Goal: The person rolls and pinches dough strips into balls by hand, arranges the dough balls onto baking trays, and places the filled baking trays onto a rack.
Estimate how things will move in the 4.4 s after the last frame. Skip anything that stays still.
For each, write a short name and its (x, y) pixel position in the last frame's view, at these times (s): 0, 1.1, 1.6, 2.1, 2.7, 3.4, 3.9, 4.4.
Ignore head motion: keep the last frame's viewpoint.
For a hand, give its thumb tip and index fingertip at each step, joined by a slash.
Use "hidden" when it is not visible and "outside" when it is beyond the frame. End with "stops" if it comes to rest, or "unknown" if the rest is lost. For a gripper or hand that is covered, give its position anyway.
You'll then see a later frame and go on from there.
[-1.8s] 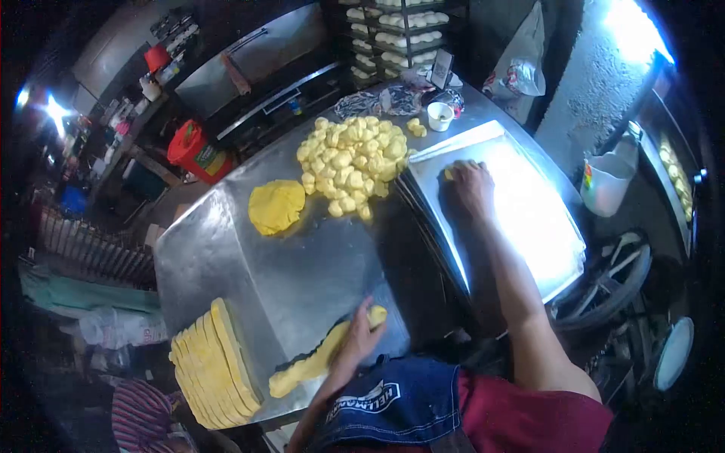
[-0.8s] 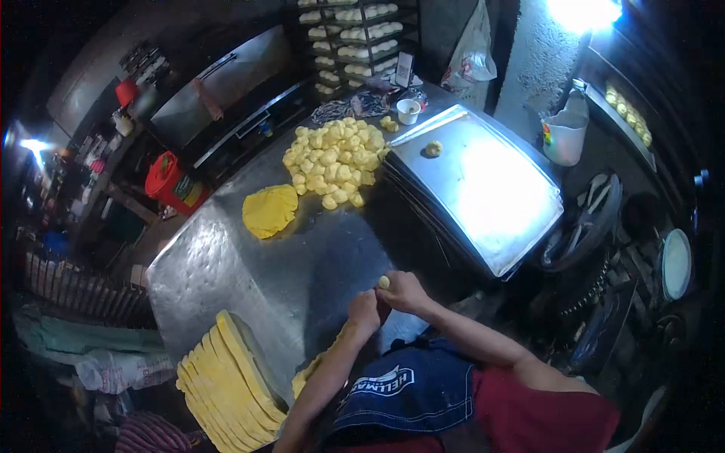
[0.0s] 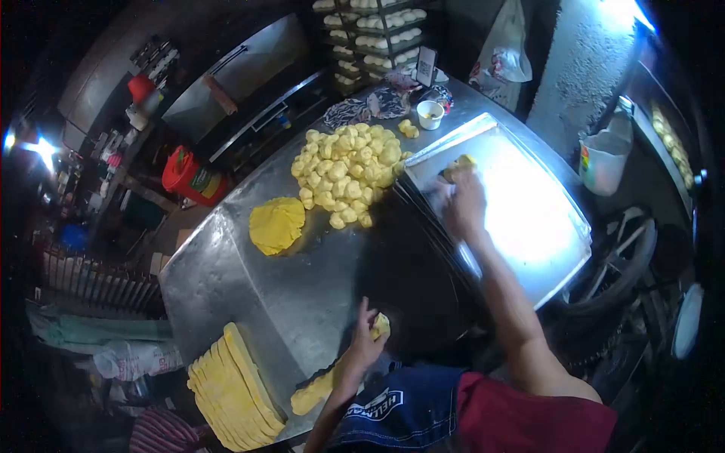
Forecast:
long yellow dough strip: (319, 387) (315, 393) (313, 395) (307, 401) (321, 388) (302, 403) (304, 397) (314, 392)
small yellow dough ball: hidden hidden hidden (367, 324) (491, 136) (490, 149) stops
small yellow dough ball: hidden hidden hidden hidden hidden (345, 344) (409, 267) (498, 140)
left hand: (385, 335)/(363, 300) (390, 328)/(362, 301) (379, 342)/(342, 309) (372, 337)/(365, 338) (380, 337)/(350, 311) (363, 346)/(360, 339) (369, 331)/(356, 319) (373, 340)/(346, 311)
right hand: (429, 192)/(440, 186) (470, 153)/(467, 145) (370, 321)/(366, 304) (356, 332)/(369, 325) (485, 137)/(496, 134) (338, 353)/(351, 340) (402, 285)/(400, 270) (495, 138)/(508, 143)

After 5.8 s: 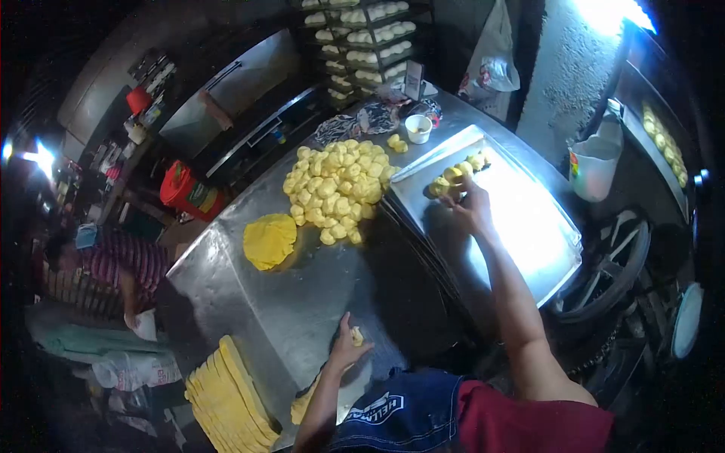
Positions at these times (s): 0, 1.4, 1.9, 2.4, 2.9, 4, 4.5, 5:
long yellow dough strip: (309, 399) (383, 317) (330, 376) (336, 371) (366, 354) (331, 372) (340, 363) (322, 374)
left hand: (372, 344)/(346, 313) (398, 324)/(376, 288) (371, 327)/(361, 303) (383, 342)/(376, 336) (395, 331)/(372, 303) (367, 342)/(364, 341) (381, 347)/(360, 318) (358, 362)/(353, 345)
right hand: (443, 197)/(452, 184) (469, 183)/(470, 174) (378, 344)/(370, 336) (369, 339)/(381, 333) (474, 176)/(474, 164) (366, 345)/(378, 337) (487, 165)/(497, 165) (343, 368)/(333, 364)

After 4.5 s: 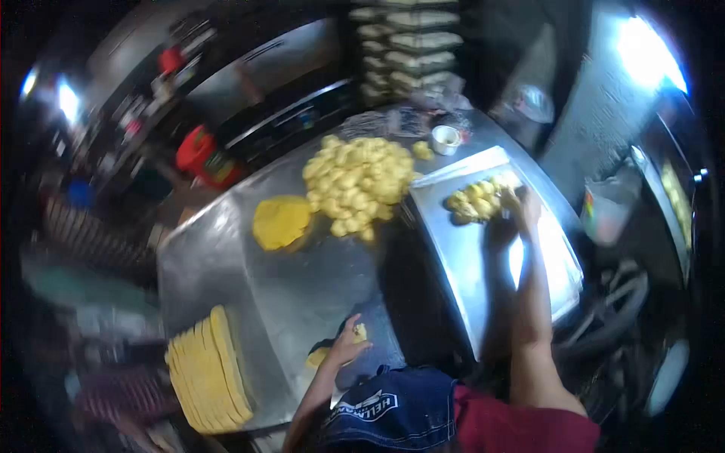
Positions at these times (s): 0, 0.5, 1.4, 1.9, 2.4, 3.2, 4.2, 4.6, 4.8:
long yellow dough strip: (328, 353) (309, 362) (343, 345) (328, 355) (336, 352) (316, 360) (291, 323) (307, 352) (308, 358)
small yellow dough ball: hidden hidden hidden hidden (344, 328) (475, 227) stops
left hand: (372, 345)/(356, 313) (347, 356)/(346, 338) (368, 346)/(347, 318) (355, 355)/(327, 318) (341, 346)/(337, 345) (333, 354)/(315, 341) (303, 287)/(287, 276) (325, 356)/(318, 342) (331, 357)/(315, 340)
right hand: (508, 188)/(517, 190) (332, 359)/(324, 353) (501, 196)/(502, 186) (359, 310)/(358, 292) (325, 342)/(341, 337) (458, 228)/(477, 210) (331, 316)/(331, 290) (334, 337)/(325, 319) (327, 356)/(322, 347)

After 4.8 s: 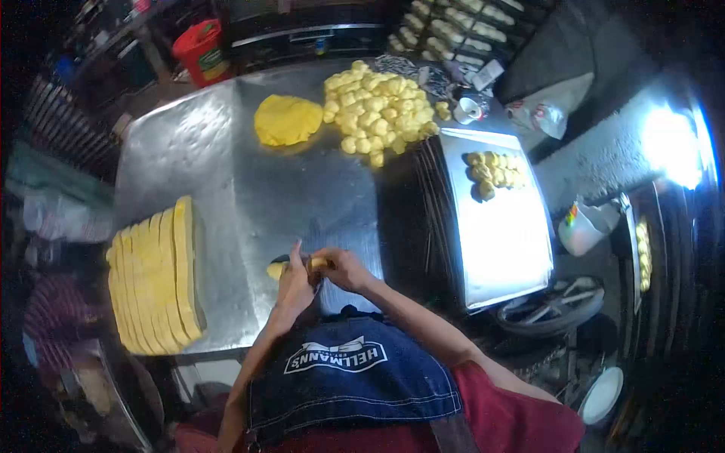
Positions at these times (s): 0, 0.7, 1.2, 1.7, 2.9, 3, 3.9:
long yellow dough strip: (294, 268) (346, 272) (350, 268) (349, 257) (342, 269) (352, 273) (382, 259)
left hand: (321, 272)/(310, 249) (352, 271)/(344, 262) (361, 283)/(349, 239) (367, 270)/(364, 235) (350, 284)/(339, 246) (362, 289)/(350, 252) (387, 263)/(379, 258)
right hand: (319, 269)/(313, 259) (357, 256)/(364, 258) (510, 183)/(514, 183) (357, 267)/(350, 252) (523, 187)/(522, 190) (512, 184)/(513, 196) (393, 246)/(402, 244)

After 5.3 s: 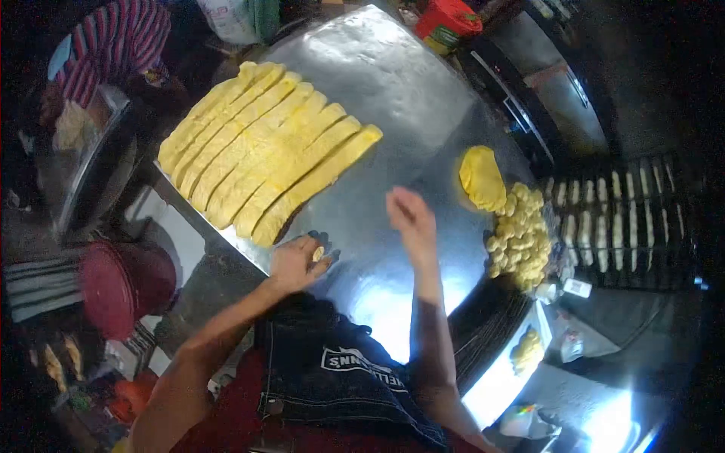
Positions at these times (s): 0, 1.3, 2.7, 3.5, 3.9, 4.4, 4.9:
long yellow dough strip: (314, 182) (327, 300) (417, 295) (395, 296) (401, 302) (418, 310) (405, 304)
left hand: (329, 260)/(316, 249) (304, 284)/(302, 237) (429, 284)/(432, 262) (448, 333)/(445, 317) (444, 332)/(441, 317) (464, 342)/(469, 332) (457, 341)/(451, 336)
right hand: (391, 205)/(395, 194) (375, 330)/(386, 312) (460, 300)/(473, 292) (516, 371)/(522, 367) (532, 369)/(527, 375) (461, 340)/(459, 334) (466, 337)/(460, 340)

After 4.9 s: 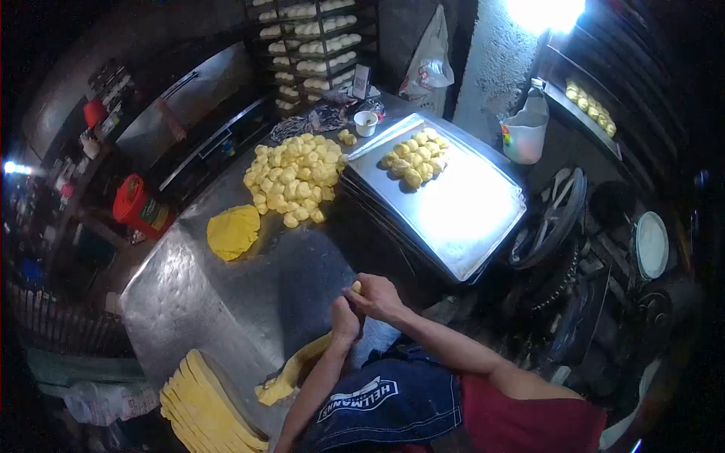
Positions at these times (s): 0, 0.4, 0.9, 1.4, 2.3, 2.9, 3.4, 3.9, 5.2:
long yellow dough strip: (302, 357) (302, 356) (315, 343) (295, 364) (308, 352) (293, 367) (301, 362) (305, 360) (296, 367)
left hand: (357, 294)/(358, 293) (353, 276)/(349, 278) (368, 303)/(347, 268) (358, 318)/(353, 307) (368, 311)/(348, 282) (352, 315)/(350, 307) (350, 310)/(342, 304) (367, 315)/(340, 283) (356, 311)/(326, 287)
right hand: (342, 294)/(357, 289) (385, 229)/(385, 222) (443, 139)/(459, 138) (334, 319)/(334, 306) (420, 189)/(426, 180) (339, 312)/(337, 305) (358, 307)/(365, 303) (427, 179)/(439, 180) (437, 182)/(430, 174)

